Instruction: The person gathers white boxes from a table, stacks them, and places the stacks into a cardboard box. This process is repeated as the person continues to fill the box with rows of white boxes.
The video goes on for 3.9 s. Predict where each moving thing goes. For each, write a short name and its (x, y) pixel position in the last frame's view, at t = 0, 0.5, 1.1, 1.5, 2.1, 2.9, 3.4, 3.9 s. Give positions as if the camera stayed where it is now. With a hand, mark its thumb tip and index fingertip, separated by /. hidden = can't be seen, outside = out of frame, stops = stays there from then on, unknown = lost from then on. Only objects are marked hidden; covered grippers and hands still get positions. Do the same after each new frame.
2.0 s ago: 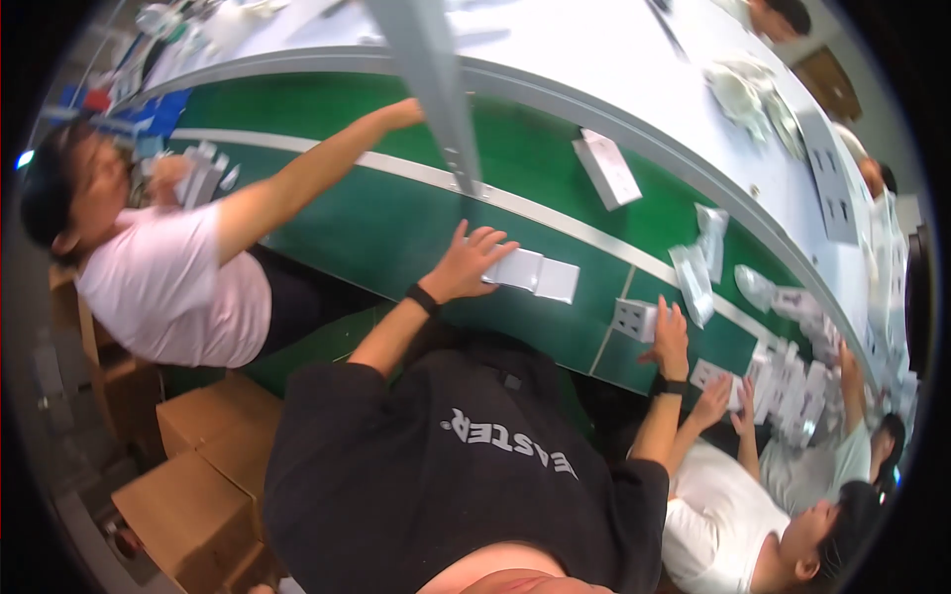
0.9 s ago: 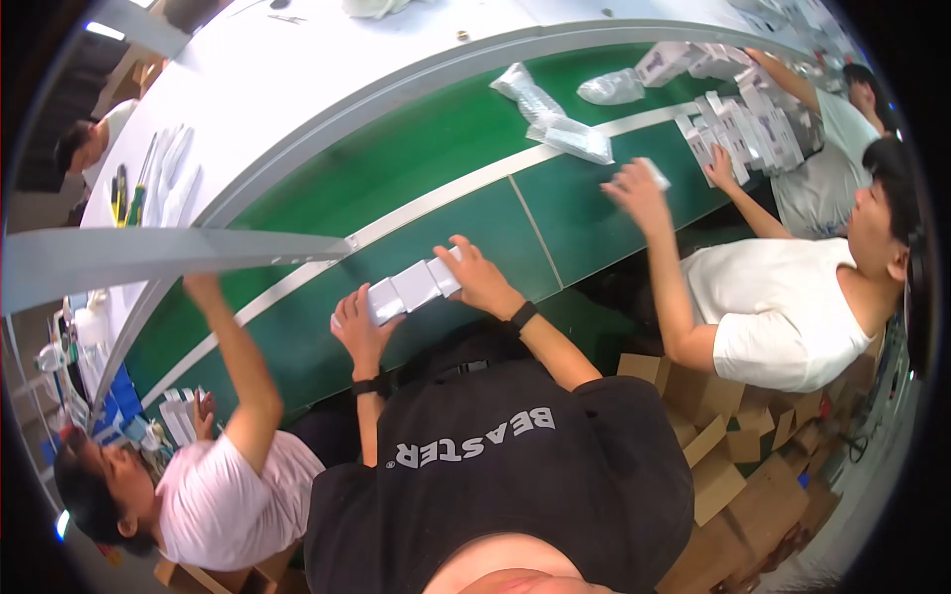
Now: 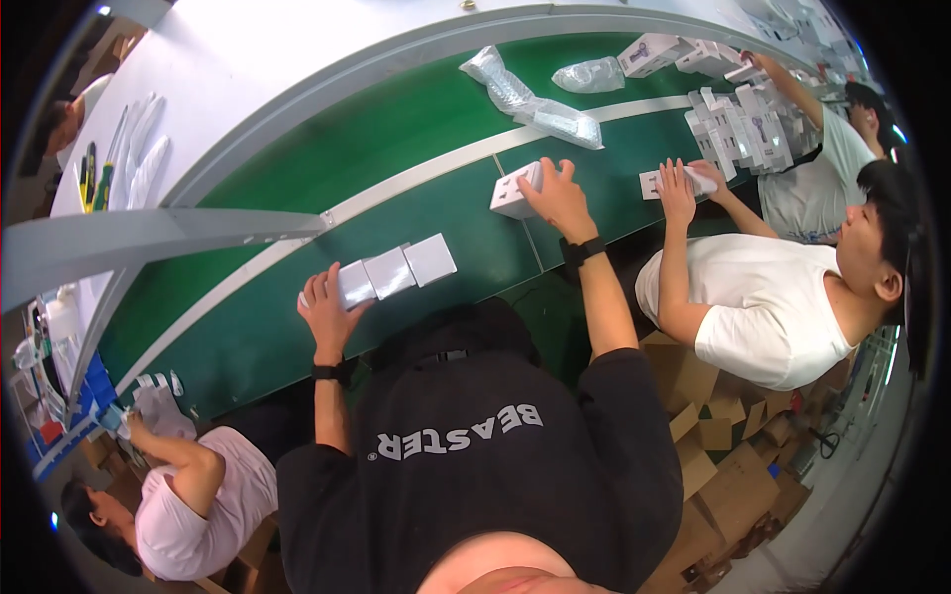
row of small white boxes: (389, 273) (401, 271) (458, 342) (509, 441) (513, 417) (506, 389) (487, 385) (491, 397)
left hand: (369, 303)/(336, 265) (357, 316)/(340, 261) (381, 311)/(421, 285) (518, 402)/(545, 415) (534, 390)/(543, 402) (514, 370)/(532, 381) (514, 364)/(505, 370) (499, 390)/(502, 385)
right hand: (521, 208)/(546, 159) (475, 273)/(451, 221) (486, 385)/(502, 364) (478, 463)/(502, 467) (479, 431)/(494, 441) (470, 404)/(481, 417) (475, 380)/(471, 384) (479, 378)/(477, 374)

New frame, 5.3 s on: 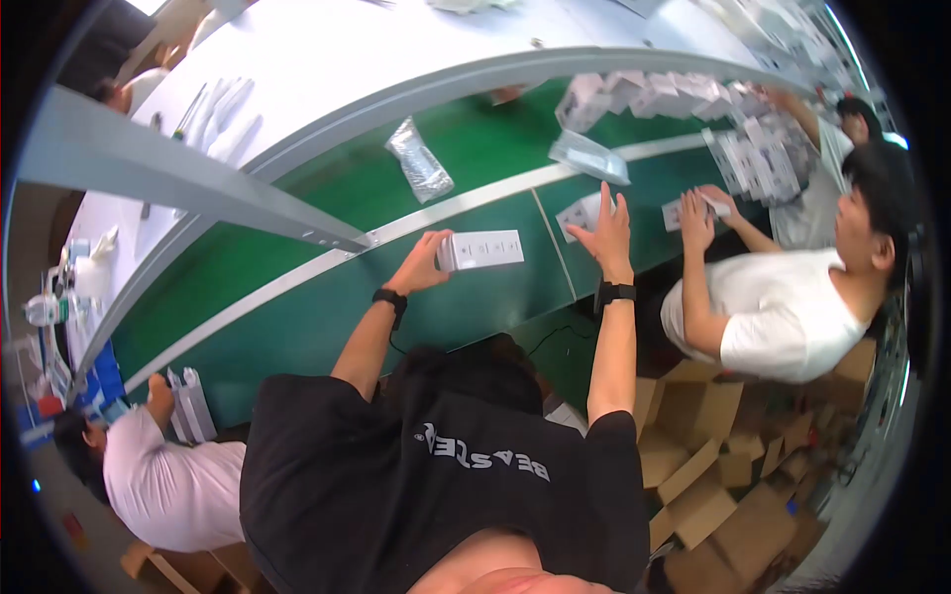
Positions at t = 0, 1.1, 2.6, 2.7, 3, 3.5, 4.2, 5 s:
row of small white boxes: (483, 249) (386, 311) (477, 286) (479, 284) (477, 285) (475, 288) (472, 298) (514, 300)
left hand: (449, 276)/(452, 233) (396, 334)/(366, 298) (473, 313)/(465, 266) (470, 313)/(461, 266) (465, 318)/(452, 270) (466, 322)/(427, 277) (455, 329)/(449, 280) (426, 313)/(451, 274)
right hand: (576, 230)/(601, 195) (527, 258)/(523, 223) (521, 299)/(515, 247) (526, 299)/(517, 244) (635, 127)/(636, 113) (629, 129)/(632, 120) (585, 267)/(575, 225) (541, 321)/(553, 287)

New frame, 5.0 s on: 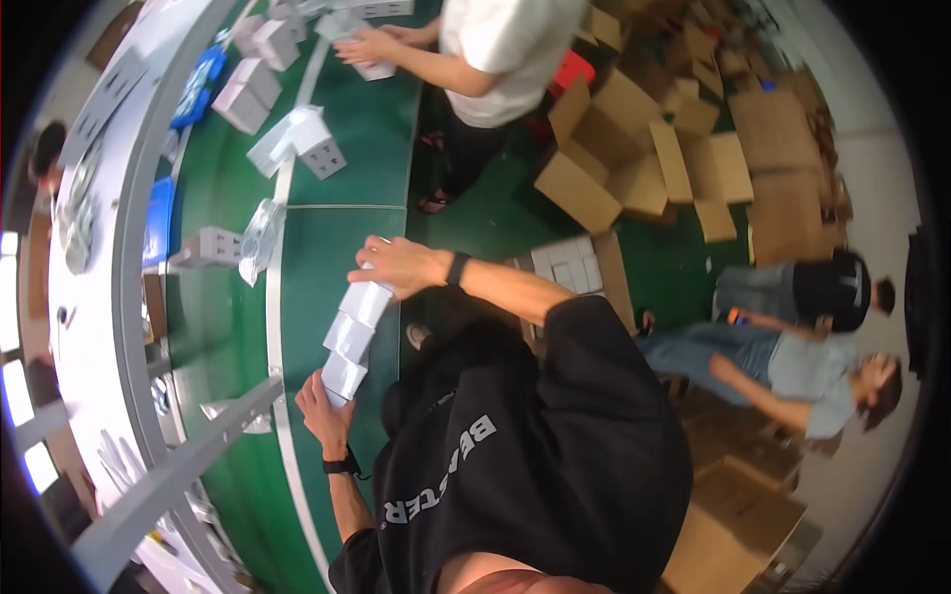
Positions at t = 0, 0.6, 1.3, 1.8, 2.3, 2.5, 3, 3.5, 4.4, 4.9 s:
row of small white boxes: (355, 325) (579, 316) (559, 298) (552, 295) (556, 291) (554, 287) (554, 293) hidden hidden hidden
open cardboard box: (612, 151) (612, 151) (612, 151) (612, 151) (612, 151) (612, 151) (612, 151) (612, 151) (614, 228) (592, 251)
left hand: (349, 398)/(318, 368) (525, 291)/(558, 274) (524, 273)/(543, 270) (507, 278)/(533, 281) (519, 287)/(541, 284) (514, 280)/(534, 276) (455, 303)/(458, 296) (380, 402)/(379, 402) (496, 251)/(471, 245) (514, 333)/(509, 336)
right hand: (392, 299)/(357, 280) (573, 355)/(597, 335) (538, 333)/(556, 327) (528, 323)/(549, 312) (535, 296)/(535, 299) (528, 299)/(539, 300) (516, 371)/(518, 357) (530, 193)/(521, 200) (593, 324)/(593, 331) (600, 365)/(603, 371)

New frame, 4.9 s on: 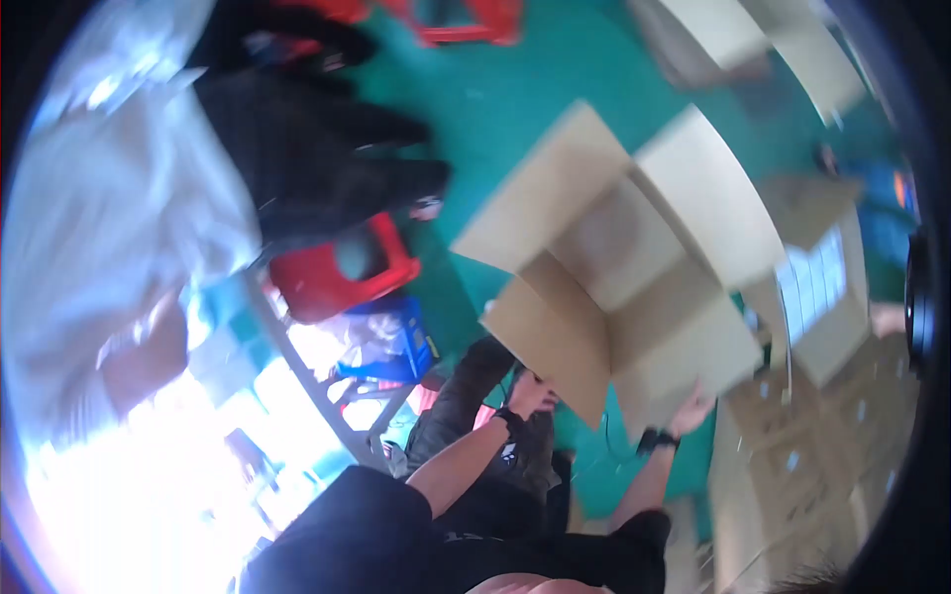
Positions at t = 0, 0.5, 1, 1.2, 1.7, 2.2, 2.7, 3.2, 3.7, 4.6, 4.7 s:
row of small white boxes: hidden hidden (216, 366) (216, 366) (216, 366) (216, 366) (227, 378) (261, 436) (319, 512) (322, 523) (318, 528)
open cardboard box: (617, 267) (357, 518) stops
left hand: (552, 379)/(552, 379) (417, 448)/(433, 454) (419, 520)/(428, 511) (399, 500)/(407, 493) (244, 423)/(228, 424) (256, 449)/(249, 447) (273, 428)/(241, 430) (310, 463)/(275, 460) (372, 522)/(338, 520) (367, 535)/(332, 526) (354, 533)/(320, 520)
right hand: (703, 383)/(712, 383) (628, 355)/(631, 337) (443, 398)/(428, 382) (381, 442)/(364, 430) (346, 463)/(333, 450) (213, 381)/(185, 381) (204, 312)/(192, 314) (249, 375)/(228, 389) (311, 477)/(283, 485) (340, 492)/(302, 487) (357, 507)/(310, 493)

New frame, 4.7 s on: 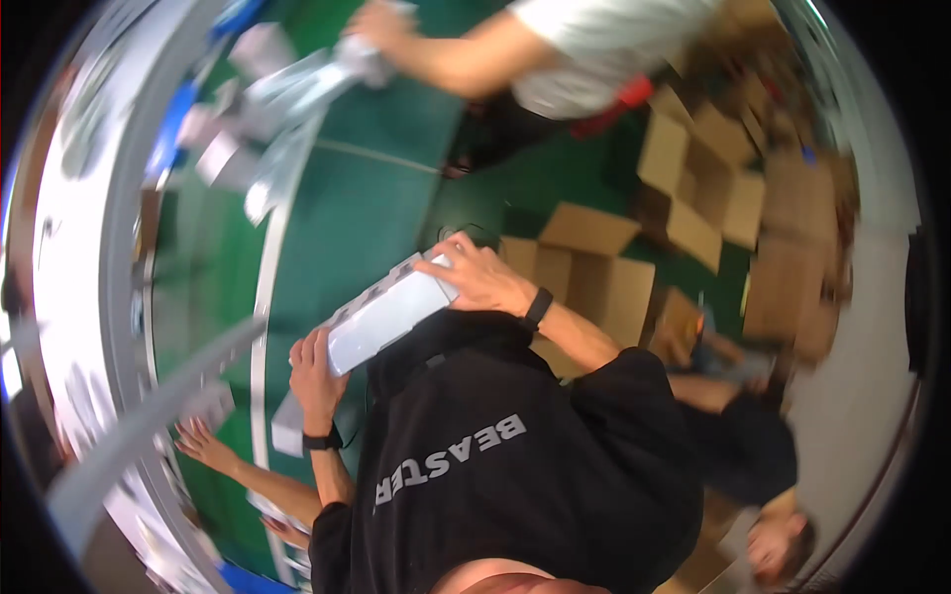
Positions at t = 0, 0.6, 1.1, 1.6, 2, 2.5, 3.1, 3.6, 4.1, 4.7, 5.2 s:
row of small white boxes: (385, 315) (622, 329) (619, 317) (596, 308) (581, 307) (581, 318) (586, 305) (585, 308) (585, 308) hidden hidden
row of small white boxes: hidden hidden hidden hidden hidden hidden hidden hidden (332, 160) (351, 166) (325, 246)
left hand: (348, 364)/(330, 327) (563, 281)/(602, 284) (588, 280)/(610, 287) (581, 275)/(598, 281) (575, 276)/(593, 279) (526, 317)/(525, 312) (521, 324)/(519, 320) (498, 318)/(500, 312) (388, 345)/(387, 353) (315, 426)/(272, 423) (340, 282)/(291, 269)
right hand: (454, 302)/(423, 267) (574, 373)/(604, 361) (587, 343)/(606, 341) (572, 329)/(589, 329) (569, 330)/(584, 332) (548, 307)/(550, 305) (552, 285)/(552, 284) (510, 332)/(516, 324) (471, 316)/(463, 296) (386, 134)/(324, 140) (360, 210)/(315, 207)

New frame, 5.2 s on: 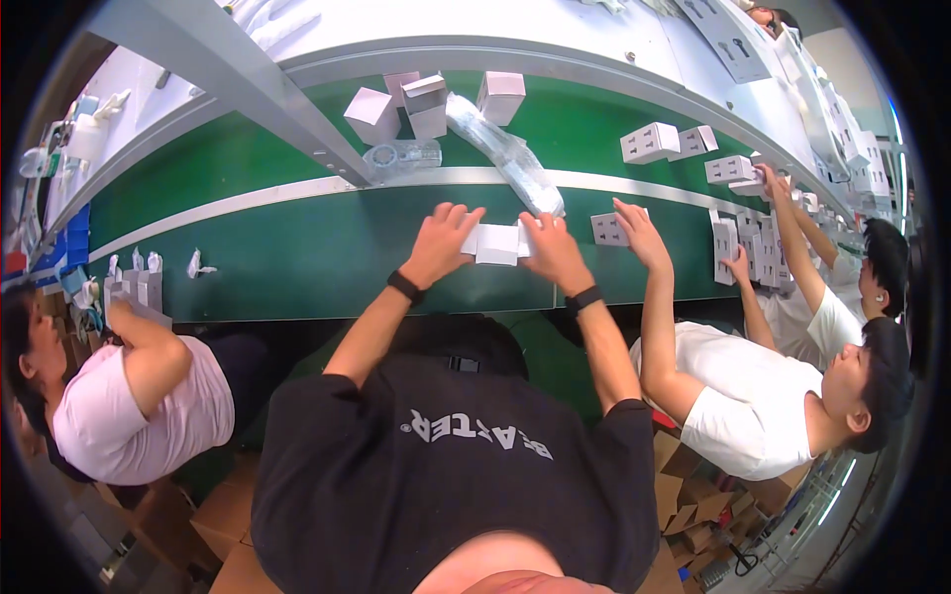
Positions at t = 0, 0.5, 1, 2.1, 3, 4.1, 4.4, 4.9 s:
row of small white boxes: (498, 242) (415, 248) (418, 260) (418, 260) (417, 261) (484, 489) (464, 500) (473, 466)
left hand: (460, 260)/(464, 210) (414, 273)/(407, 225) (352, 215)/(335, 193) (289, 241)/(256, 208) (345, 287)/(350, 233) (512, 438)/(533, 467) (492, 467)/(502, 488) (495, 443)/(497, 457)
right hand: (530, 259)/(527, 217) (451, 266)/(438, 221) (512, 128)/(515, 92) (545, 260)/(572, 213) (465, 285)/(461, 236) (435, 474)/(458, 494) (422, 486)/(434, 505) (441, 456)/(448, 468)

